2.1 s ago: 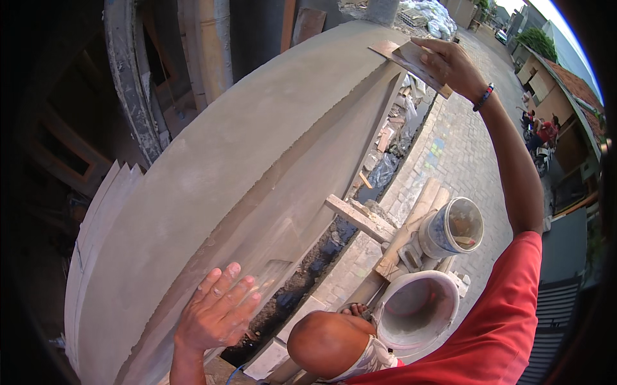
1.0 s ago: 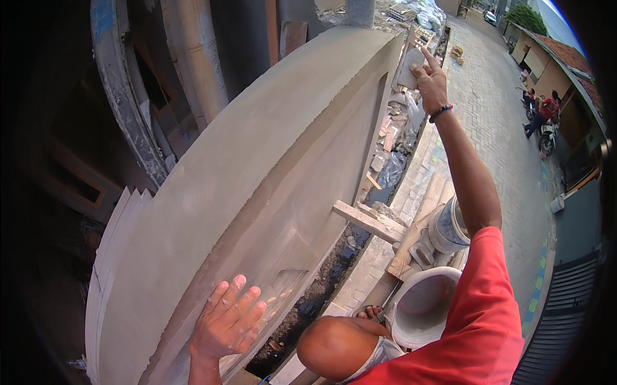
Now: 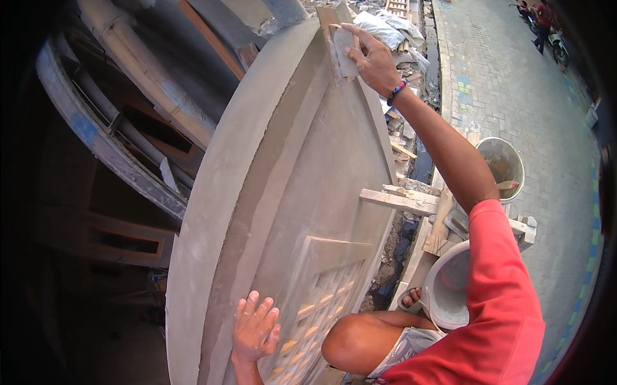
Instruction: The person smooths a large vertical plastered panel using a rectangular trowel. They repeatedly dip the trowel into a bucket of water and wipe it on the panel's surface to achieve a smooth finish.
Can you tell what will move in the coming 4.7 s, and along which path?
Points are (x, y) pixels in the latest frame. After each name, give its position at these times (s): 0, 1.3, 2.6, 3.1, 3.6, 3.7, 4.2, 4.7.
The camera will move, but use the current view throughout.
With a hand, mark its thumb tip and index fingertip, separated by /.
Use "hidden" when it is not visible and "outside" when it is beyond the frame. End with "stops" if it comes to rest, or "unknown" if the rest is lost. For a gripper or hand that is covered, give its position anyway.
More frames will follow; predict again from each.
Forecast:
rectangular wooden trowel: (339, 48) (468, 114) (425, 121) (321, 113) (318, 140) (334, 136) (337, 127) (327, 118)
left hand: (275, 326)/(276, 313) (257, 344)/(252, 331) (288, 342)/(283, 331) (290, 346)/(284, 335) (294, 344)/(289, 333) (295, 345)/(290, 334) stops
right hand: (348, 55)/(344, 31) (480, 115)/(476, 86) (449, 131)/(447, 100) (335, 118)/(327, 89) (331, 137)/(326, 109) (341, 136)/(338, 108) (339, 130)/(334, 100) (335, 124)/(329, 93)

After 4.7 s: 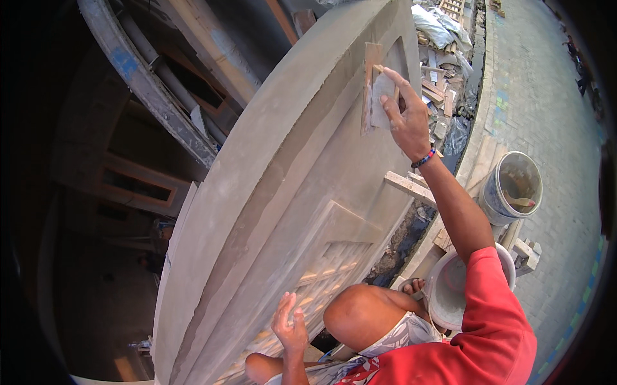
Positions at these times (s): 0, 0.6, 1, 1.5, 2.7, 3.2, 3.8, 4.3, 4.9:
rectangular wooden trowel: (377, 90) (342, 79) (348, 82) (349, 100) (388, 14) (388, 5) (365, 55) (392, 72) (368, 62)
left hand: (298, 309)/(294, 298) (278, 312)/(253, 297) (282, 304)/(243, 290) (284, 297)/(240, 284) (293, 298)/(249, 280) stops
right hand: (382, 98)/(383, 68) (359, 95)/(356, 62) (357, 100)/(354, 67) (366, 113)/(360, 83) (389, 5)/outside outside (368, 43)/(360, 29) (395, 64)/(400, 40) (375, 68)/(383, 48)

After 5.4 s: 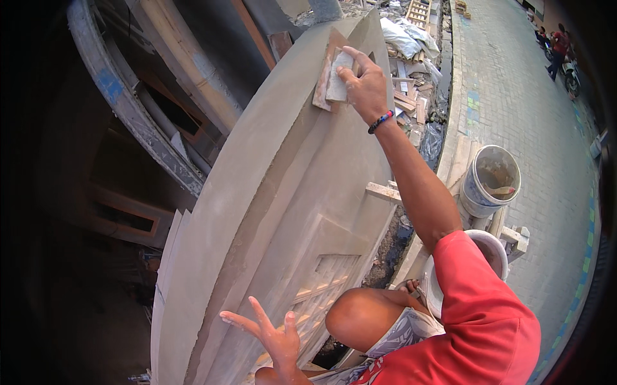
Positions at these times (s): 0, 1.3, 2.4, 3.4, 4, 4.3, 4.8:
rectangular wooden trowel: (334, 71) (371, 70) (341, 74) (332, 111) (342, 155) (315, 151) (341, 174)
right hand: (341, 78)/(348, 61) (372, 57)/(375, 47) (351, 68)/(353, 54) (342, 105)/(345, 86) (344, 144)/(344, 122) (323, 149)/(321, 124) (349, 166)/(346, 143)

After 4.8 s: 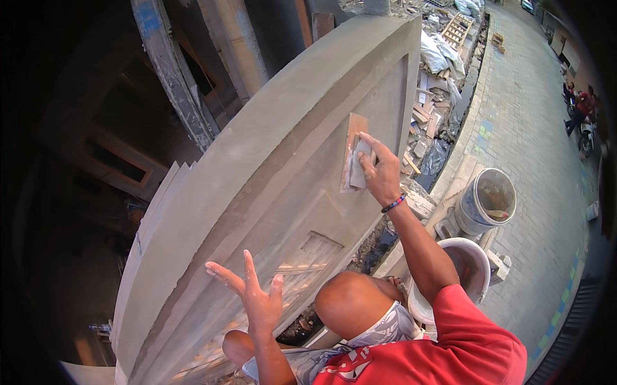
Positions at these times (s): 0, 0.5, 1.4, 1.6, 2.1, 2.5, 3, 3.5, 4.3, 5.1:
rectangular wooden trowel: (357, 155) (503, 197) (415, 152) (353, 96) (348, 102) (348, 118) (331, 116) (306, 146) (314, 126) (403, 93)
right hand: (366, 150)/(369, 127) (507, 185)/(509, 180) (418, 149)/(431, 120) (356, 114)/(363, 78) (349, 119)/(350, 82) (345, 139)/(346, 101) (335, 139)/(335, 96) (320, 165)/(313, 126) (324, 149)/(322, 107) (407, 107)/(399, 66)

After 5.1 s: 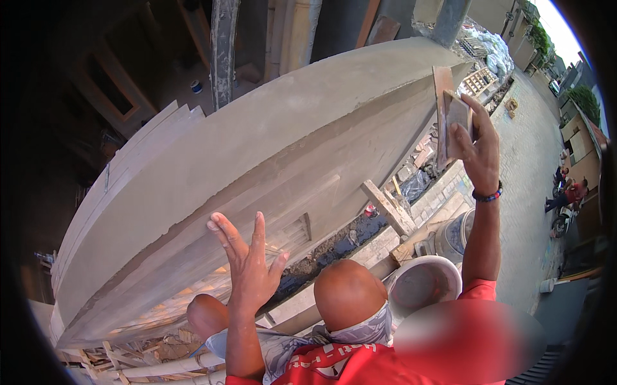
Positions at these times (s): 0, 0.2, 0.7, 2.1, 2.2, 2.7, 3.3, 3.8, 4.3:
rectangular wooden trowel: (450, 117) (427, 97) (391, 103) (374, 149) (393, 129) (403, 123) (429, 125) (394, 105) (454, 64)
right hand: (450, 130)/(456, 96) (445, 93)/(440, 62) (405, 97)/(395, 74) (385, 146)/(390, 118) (394, 136)/(403, 107) (408, 133)/(411, 99) (436, 132)/(433, 100) (402, 87)/(387, 83) (460, 61)/(458, 41)

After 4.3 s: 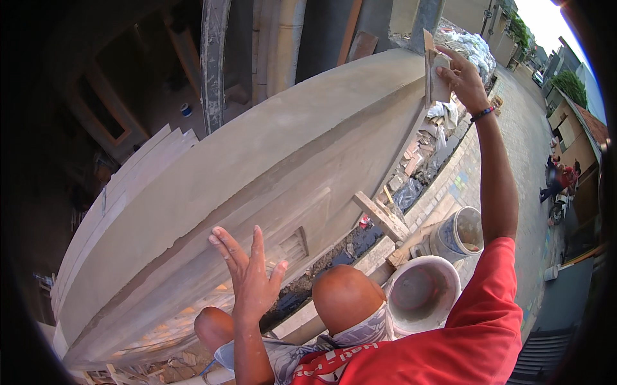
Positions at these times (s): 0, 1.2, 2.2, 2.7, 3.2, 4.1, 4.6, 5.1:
rectangular wooden trowel: (435, 72) (382, 107) (329, 170) (326, 186) (334, 187) (324, 162) (311, 192) (334, 203)
right hand: (440, 69)/(437, 50) (386, 117)/(392, 95) (332, 182)/(336, 154) (332, 193)/(332, 166) (343, 188)/(343, 161) (330, 175)/(329, 145) (324, 195)/(319, 167) (348, 209)/(345, 182)

